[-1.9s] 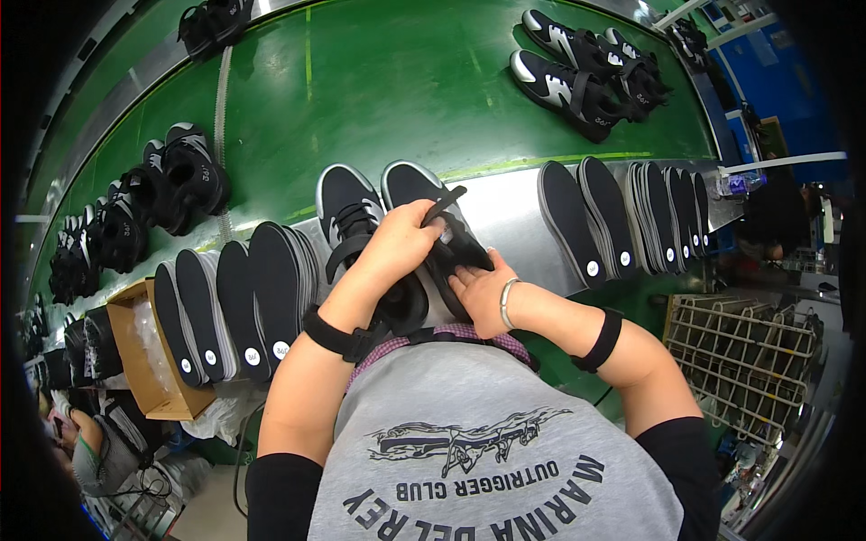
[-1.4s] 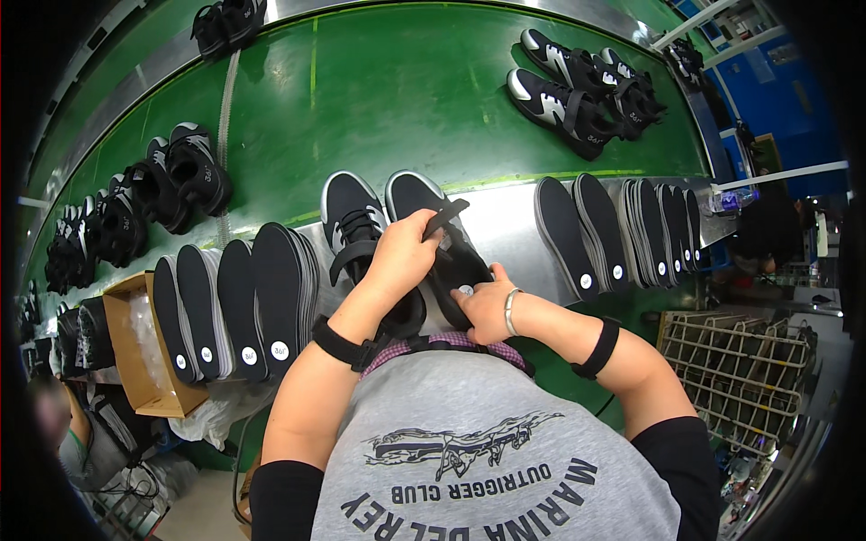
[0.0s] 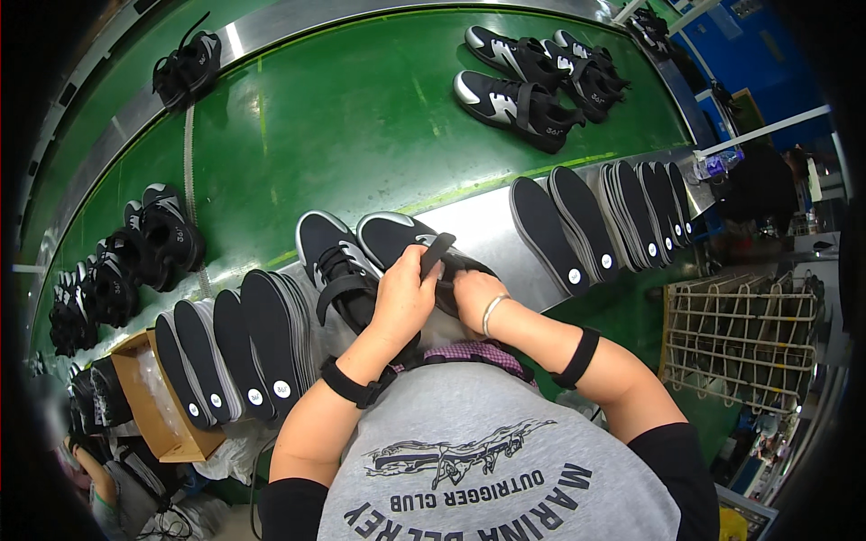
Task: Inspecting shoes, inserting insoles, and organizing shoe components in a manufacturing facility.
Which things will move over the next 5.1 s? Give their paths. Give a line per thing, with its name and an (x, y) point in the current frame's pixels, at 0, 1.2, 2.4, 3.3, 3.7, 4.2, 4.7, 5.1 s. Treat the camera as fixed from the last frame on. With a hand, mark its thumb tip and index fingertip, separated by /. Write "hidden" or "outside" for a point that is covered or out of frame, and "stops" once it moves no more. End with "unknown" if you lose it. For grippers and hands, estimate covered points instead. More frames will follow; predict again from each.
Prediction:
black and silver sneaker: (341, 275) (341, 275) (341, 275) (341, 275) (341, 275) (352, 276) (361, 284) (344, 266)
black and silver sneaker: (419, 257) (424, 261) (440, 269) (427, 267) (430, 265) (428, 267) (419, 259) (419, 259)
black insole with sticker: hidden hidden (483, 287) (467, 297) (460, 290) (453, 292) stops
left hand: (438, 266)/(428, 257) (445, 273)/(442, 255) (449, 273)/(447, 252) (439, 280)/(445, 257) (441, 251)/(437, 251) (385, 317)/(359, 290) (344, 266)/(350, 277) (363, 291)/(352, 281)
right hand: (464, 299)/(465, 288) (473, 299)/(473, 290) (504, 330)/(502, 304) (507, 329)/(493, 308) (469, 344)/(468, 316) (471, 286)/(474, 260) (408, 368)/(389, 324) (406, 364)/(398, 328)

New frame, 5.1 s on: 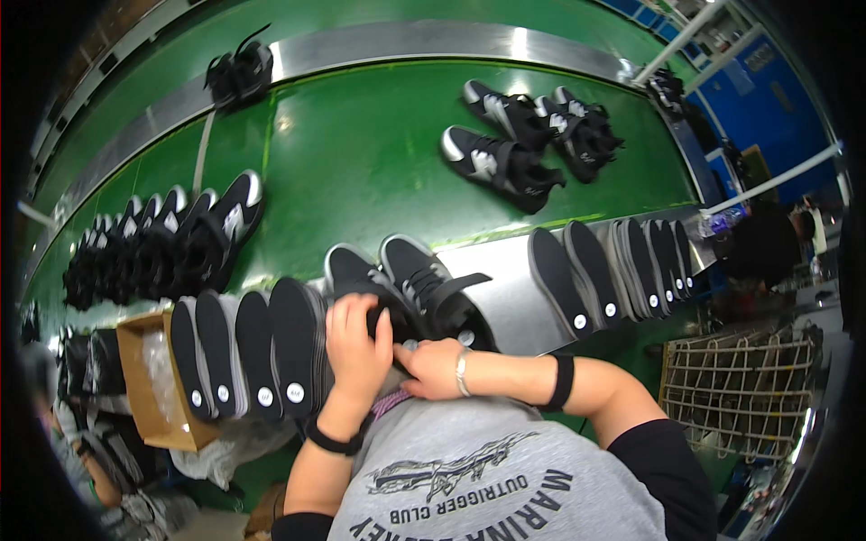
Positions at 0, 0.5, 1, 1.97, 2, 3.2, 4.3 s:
black and silver sneaker: (365, 291) (369, 269) (332, 157) (327, 183) stops
black and silver sneaker: (436, 293) (442, 281) (380, 173) stops
black and silver sneaker: (501, 168) (501, 168) (508, 153) (480, 287) (477, 292) (502, 316) (490, 310)
black and silver sneaker: (506, 114) (506, 114) (506, 114) (514, 239) (510, 242) (538, 269) (538, 269)
black insole with sticker: (558, 281) (558, 281) (558, 281) (558, 281) (558, 281) (535, 328) hidden
left hand: (383, 314)/(374, 303) (441, 313)/(417, 267) (366, 210)/(347, 174) (491, 326)/(445, 271) (487, 332)/(443, 275) (501, 293)/(492, 295) (508, 292)/(501, 295)
right hand: (411, 387)/(408, 355) (481, 326)/(479, 312) (530, 189)/(530, 181) (499, 312)/(508, 305) (497, 320)/(508, 314) (572, 349)/(572, 346) (520, 345)/(514, 341)

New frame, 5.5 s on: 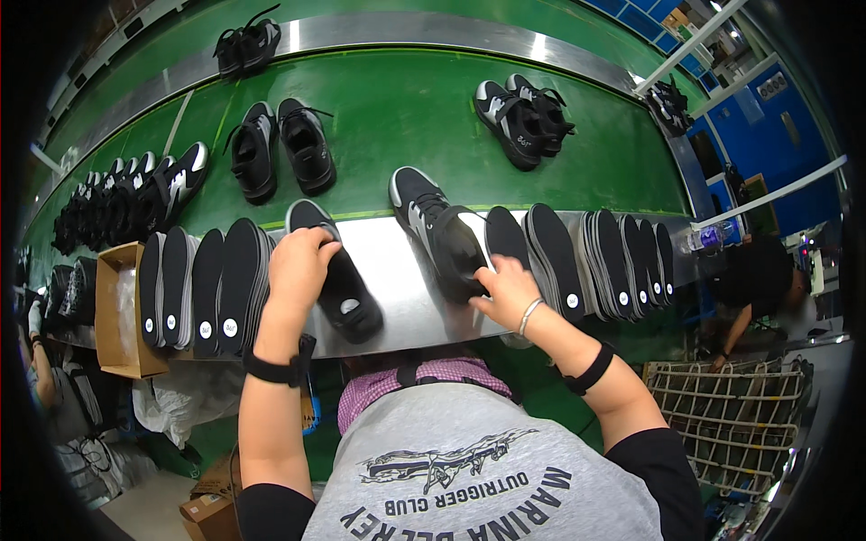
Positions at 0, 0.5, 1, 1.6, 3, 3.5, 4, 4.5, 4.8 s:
black and silver sneaker: (332, 270) (356, 253) (356, 253) (356, 253) (356, 253) (356, 253) (355, 244) (356, 179) (357, 127)
black and silver sneaker: (440, 233) (438, 272) (438, 272) (436, 262) (447, 268) (446, 267) (442, 269) (427, 208) (409, 131)
black insole with sticker: (344, 291) (369, 277) (369, 277) (369, 277) (369, 277) (369, 277) hidden hidden hidden
black insole with sticker: (555, 260) (555, 260) (560, 243) (459, 275) (477, 282) (473, 286) (465, 288) hidden hidden
left hand: (339, 243)/(332, 240) (450, 299)/(438, 236) (433, 260)/(420, 252) (444, 254)/(443, 249) (453, 253)/(449, 242) (457, 252)/(452, 242) (419, 296)/(378, 255) (397, 212)/(398, 178) (448, 116)/(428, 98)
right hand: (477, 298)/(483, 280) (503, 310)/(501, 292) (554, 261)/(573, 254) (468, 304)/(476, 298) (505, 311)/(496, 301) (490, 327)/(484, 307) (483, 288)/(481, 273) (494, 216)/(492, 210) (510, 173)/(514, 147)

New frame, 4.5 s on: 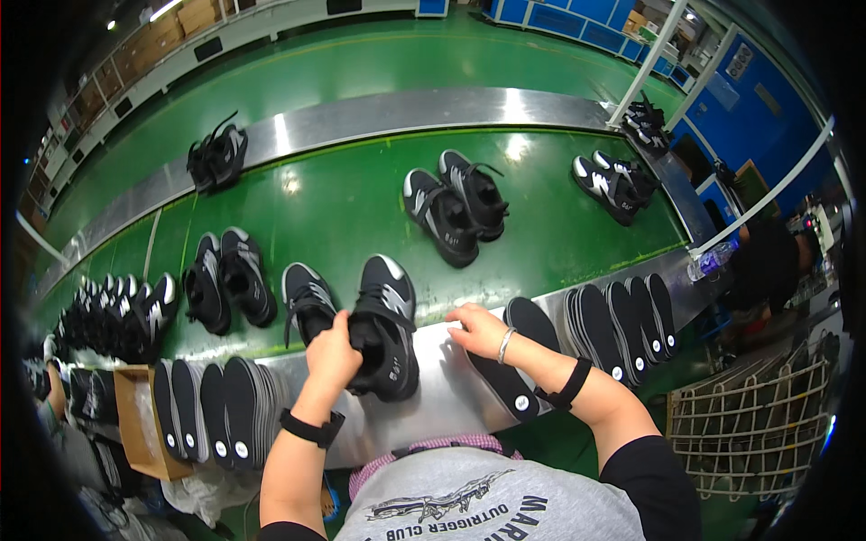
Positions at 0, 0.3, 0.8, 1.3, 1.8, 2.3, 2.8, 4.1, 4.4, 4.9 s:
black and silver sneaker: (311, 308) (304, 244) stops
black and silver sneaker: (384, 327) (349, 246) stops
black and silver sneaker: (441, 216) (441, 216) (441, 216) (413, 323) (390, 400) (395, 401) (402, 399) (408, 394) (413, 398) (402, 395)
black and silver sneaker: (474, 193) (474, 193) (472, 189) (465, 289) (432, 376) (443, 363) stops
black insole with sticker: (505, 379) (505, 379) (505, 379) (505, 379) (505, 379) (510, 345) (428, 411) hidden (443, 411) hidden
left hand: (347, 347)/(343, 310) (361, 260)/(344, 234) outside/(689, 438) (316, 482)/(368, 458) (418, 436)/(373, 410) (413, 390)/(400, 382) (411, 374)/(414, 380) (417, 376)/(415, 381) (416, 378)/(413, 379) (410, 377)/(409, 377)
right hand: (449, 331)/(450, 321) (469, 269)/(470, 239) (469, 248)/(474, 231) (476, 385)/(486, 365) (468, 410)/(478, 397) (513, 357)/(527, 337) (453, 426)/(455, 420) (456, 424)/(455, 416) (472, 444)/(468, 428) (420, 403)/(421, 411)

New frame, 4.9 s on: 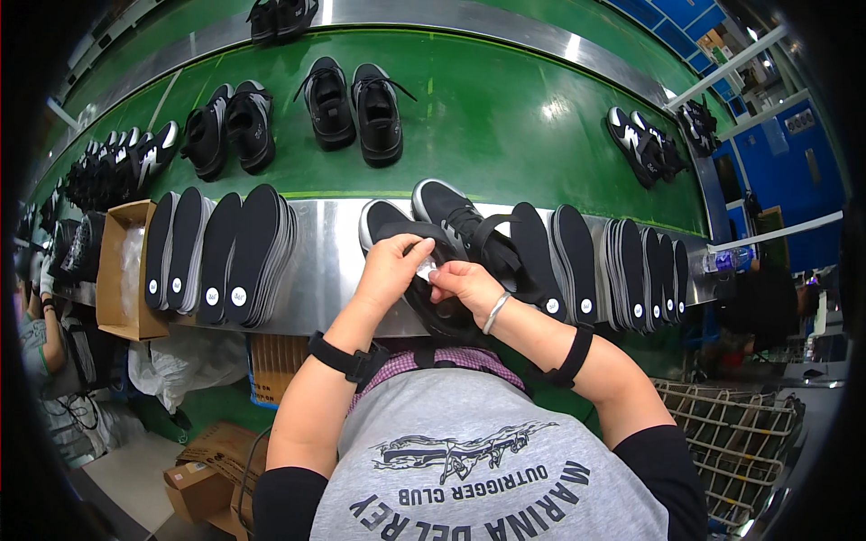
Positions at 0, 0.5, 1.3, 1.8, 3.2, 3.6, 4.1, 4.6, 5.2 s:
black and silver sneaker: (413, 264) (361, 241) (369, 251) (344, 244) stops
black and silver sneaker: (474, 237) (474, 237) (474, 237) (467, 226) (440, 247) (443, 257) stops
black insole with sticker: (575, 261) (575, 261) (575, 261) (575, 261) (575, 261) (575, 261) (565, 252) (551, 234) (500, 326)
small clear plastic scrap: (428, 270) (454, 303) hidden hidden hidden hidden hidden hidden hidden
left hand: (428, 243)/(424, 247) (437, 305)/(440, 297) (414, 275)/(405, 266) (482, 267)/(470, 231) (456, 240)/(448, 220) (446, 267)/(447, 254) (205, 215)/(202, 203) (196, 194)/(188, 182) (462, 257)/(451, 243)
right hand: (432, 276)/(429, 287) (469, 307)/(470, 305) (475, 275)/(478, 238) (487, 283)/(477, 250) (472, 245)/(473, 249) (510, 258)/(520, 258) (561, 280)/(574, 270) (551, 247)/(551, 250) (491, 313)/(496, 317)

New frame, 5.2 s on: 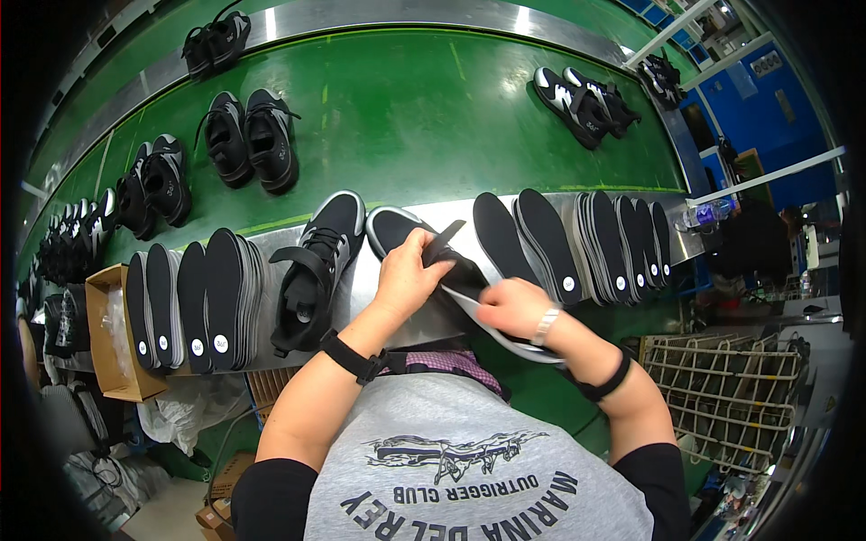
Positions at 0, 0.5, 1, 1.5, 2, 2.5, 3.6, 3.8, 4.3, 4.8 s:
black and silver sneaker: (318, 273) (318, 273) (318, 273) (318, 273) (324, 259) (316, 234) (326, 112) (326, 112) hidden hidden
black and silver sneaker: (430, 260) (431, 267) (426, 259) (435, 267) (426, 257) (369, 248) (383, 107) (383, 107) hidden hidden
black insole with sticker: (494, 325) (467, 283) (468, 283) (469, 283) hidden hidden hidden hidden hidden hidden
left hand: (445, 262)/(432, 249) (440, 252)/(434, 249) (443, 249)/(435, 243) (444, 248)/(435, 243) (339, 310)/(315, 311) (345, 275)/(331, 264) (373, 328)/(357, 307) (384, 336)/(366, 319) (241, 505)/(228, 508) unknown
right hand: (483, 313)/(489, 315) (496, 321)/(499, 307) (474, 300)/(471, 299) (495, 324)/(492, 309) (448, 329)/(447, 319) (388, 322)/(384, 301) (515, 276)/(521, 248) (499, 271)/(500, 241) (344, 419)/(326, 406) outside

